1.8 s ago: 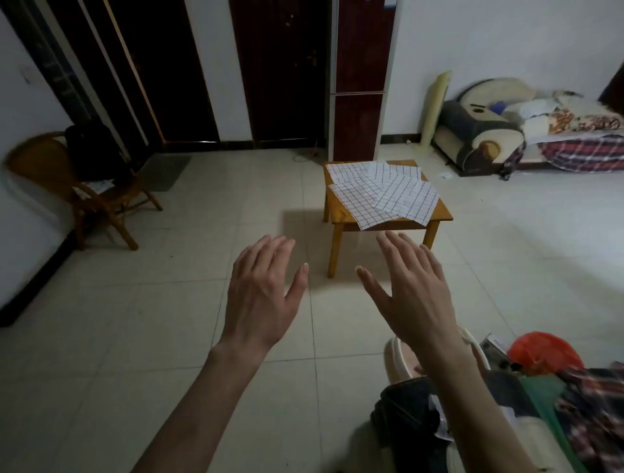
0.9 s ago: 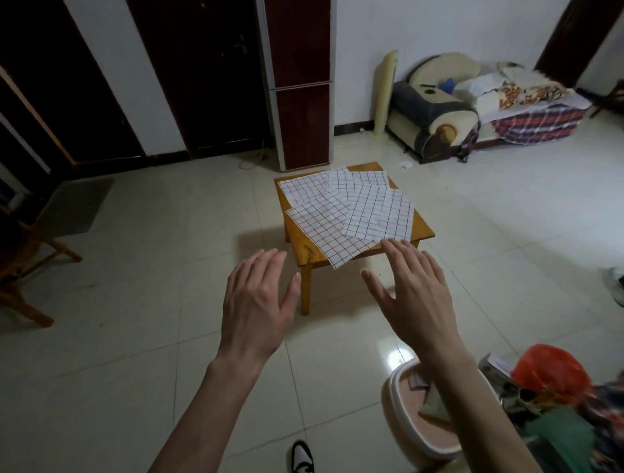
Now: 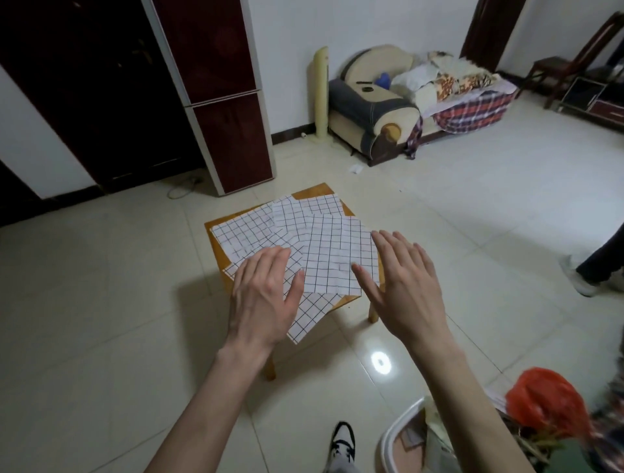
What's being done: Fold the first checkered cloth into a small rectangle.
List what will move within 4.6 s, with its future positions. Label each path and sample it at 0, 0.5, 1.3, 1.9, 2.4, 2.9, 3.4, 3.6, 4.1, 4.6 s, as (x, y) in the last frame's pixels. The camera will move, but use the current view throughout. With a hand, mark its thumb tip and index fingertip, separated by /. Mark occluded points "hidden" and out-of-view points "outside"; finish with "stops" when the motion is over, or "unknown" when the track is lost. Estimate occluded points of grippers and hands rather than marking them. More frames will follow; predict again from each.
left hand: (298, 270)/(284, 251) (335, 202)/(323, 194) (337, 147)/(326, 146) (340, 137)/(325, 140) (354, 140)/(337, 149) (347, 161)/(333, 174) (343, 176)/(337, 187) (342, 193)/(338, 206) (338, 232)/(335, 246) (340, 244)/(334, 254)
right hand: (358, 265)/(379, 234) (370, 195)/(382, 178) (360, 138)/(364, 127) (355, 120)/(349, 113) (358, 128)/(342, 123) (348, 143)/(329, 141) (340, 157)/(321, 166) (336, 177)/(319, 185) (326, 227)/(315, 236) (326, 243)/(320, 252)

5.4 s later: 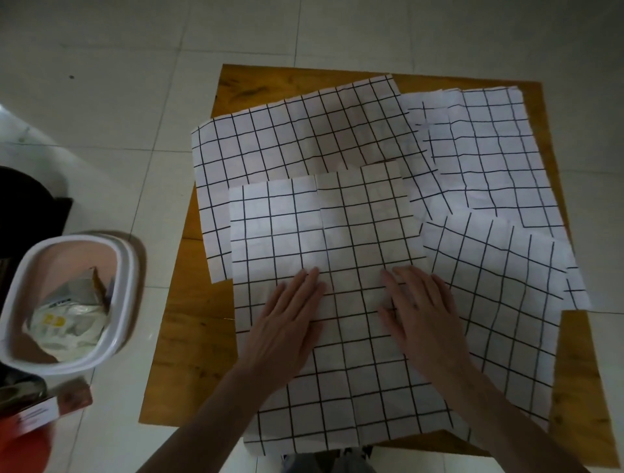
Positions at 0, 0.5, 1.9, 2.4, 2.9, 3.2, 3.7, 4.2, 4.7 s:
white checkered cloth: (336, 307) (340, 307) (378, 221) (368, 263) stops
left hand: (319, 319)/(319, 282) (308, 311)/(311, 292) (267, 282)/(296, 255) (272, 361)/(297, 318) (341, 359)/(332, 314) (341, 365)/(336, 317) (324, 363)/(312, 314) (363, 356)/(347, 307) (379, 362)/(361, 313)
right hand: (385, 304)/(389, 271) (377, 296)/(376, 289) (492, 288)/(460, 263) (451, 341)/(443, 310) (344, 357)/(355, 316) (366, 367)/(378, 321) (424, 364)/(446, 323) (440, 325)/(469, 304) (434, 318)/(462, 302)

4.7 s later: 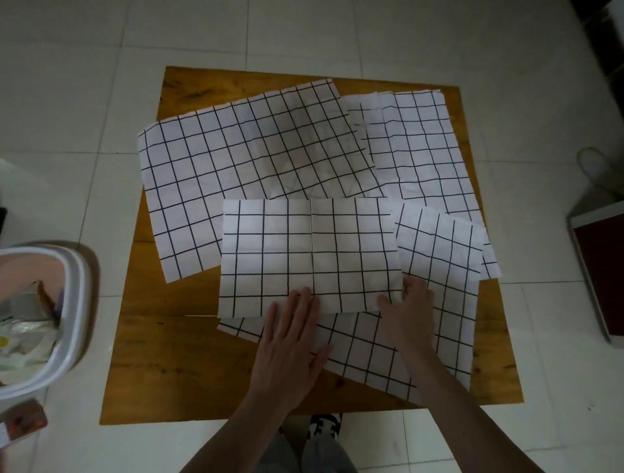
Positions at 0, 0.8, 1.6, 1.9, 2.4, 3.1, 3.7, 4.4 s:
white checkered cloth: (312, 257) (308, 254) (262, 261) (262, 259) (264, 258) (315, 249) (320, 256) (321, 257)
left hand: (328, 340)/(311, 299) (319, 338)/(304, 294) (250, 331)/(233, 294) (253, 333)/(233, 297) (242, 331)/(231, 300) (265, 325)/(254, 292) (296, 327)/(290, 292) (299, 330)/(289, 292)
right hand: (375, 298)/(398, 281) (364, 275)/(352, 276) (241, 307)/(243, 282) (233, 308)/(244, 282) (299, 254)/(321, 237) (310, 285)/(311, 288) (329, 304)/(328, 297) (332, 329)/(340, 289)

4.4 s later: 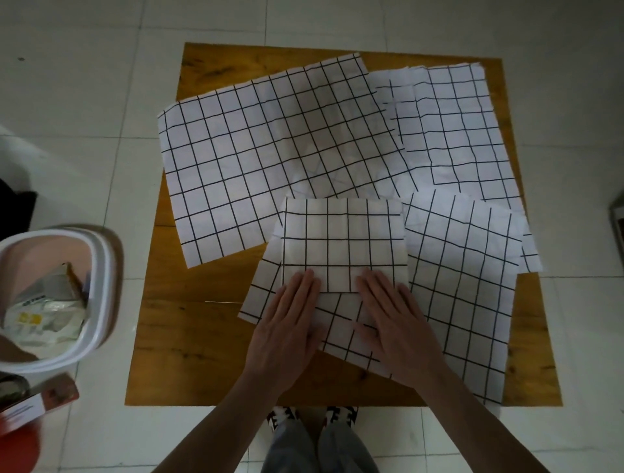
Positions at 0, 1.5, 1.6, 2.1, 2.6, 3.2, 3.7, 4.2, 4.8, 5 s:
white checkered cloth: (345, 245) (357, 245) (357, 245) (360, 252) (345, 257) (320, 252) (319, 252) (324, 259) (329, 262) (331, 262)
left hand: (321, 320)/(311, 280) (331, 319)/(323, 281) (339, 315)/(331, 277) (348, 323)/(341, 286) (349, 333)/(343, 292) (312, 327)/(293, 288) (306, 322)/(296, 288) (297, 304)/(287, 278) (313, 327)/(301, 292) (315, 329)/(303, 293)
right hand: (356, 320)/(364, 279) (405, 292)/(418, 266) (409, 283)/(428, 263) (403, 275)/(416, 277) (385, 285)/(386, 266) (315, 275)/(316, 258) (326, 267)/(330, 249) (345, 256)/(347, 255) (357, 285)/(344, 307) (345, 320)/(344, 293)

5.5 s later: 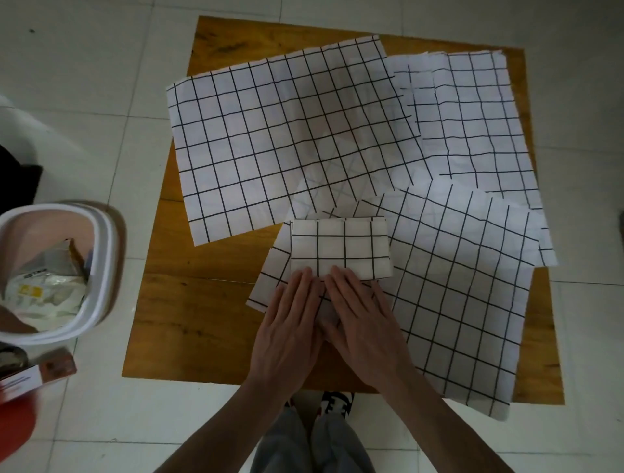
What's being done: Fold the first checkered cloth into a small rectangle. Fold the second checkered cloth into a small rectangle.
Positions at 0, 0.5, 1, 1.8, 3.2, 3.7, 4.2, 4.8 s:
white checkered cloth: (340, 248) (339, 250) (338, 249) (346, 248) (236, 306) (201, 310) stops
left hand: (324, 321)/(312, 281) (328, 324)/(311, 279) (310, 269)/(286, 261) (316, 265)/(305, 238) (202, 287)/(210, 278) (166, 295)/(163, 284) (171, 305)/(163, 279) (262, 291)/(260, 271)
right hand: (322, 317)/(333, 279) (370, 312)/(382, 271) (371, 310)/(382, 270) (367, 310)/(381, 270) (255, 292)/(262, 297) (222, 293)/(226, 292) (222, 296)/(236, 289) (310, 279)/(318, 264)

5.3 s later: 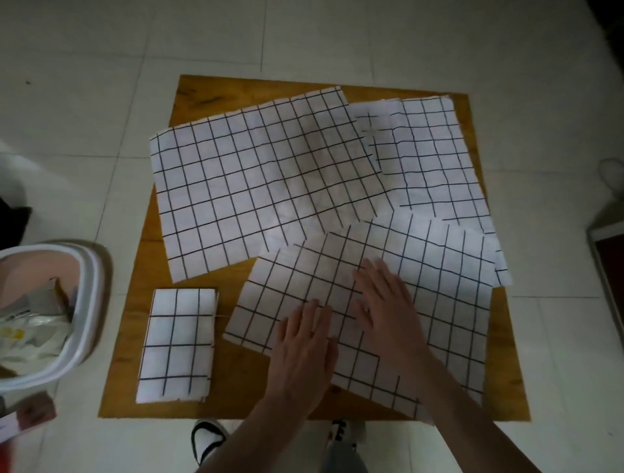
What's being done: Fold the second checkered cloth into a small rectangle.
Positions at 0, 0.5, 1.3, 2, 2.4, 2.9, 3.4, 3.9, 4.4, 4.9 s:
white checkered cloth: (375, 312) (375, 312) (377, 312) (370, 321) (369, 316) (385, 303) (384, 199) (369, 246) (363, 273) (365, 274)
left hand: (333, 338)/(325, 310) (339, 336)/(328, 302) (347, 317)/(332, 279) (332, 318)/(333, 289) (336, 314)/(337, 303) (345, 286)/(344, 280) (304, 160)/(324, 143) (277, 321)/(311, 282) (300, 362)/(312, 324) (340, 372)/(331, 330)
right hand: (356, 298)/(358, 271) (359, 303)/(359, 270) (363, 324)/(382, 292) (404, 310)/(398, 296) (399, 322)/(398, 300) (435, 292)/(435, 286) (505, 187)/(499, 171) (460, 315)/(452, 288) (426, 345)/(427, 319) (332, 373)/(345, 332)

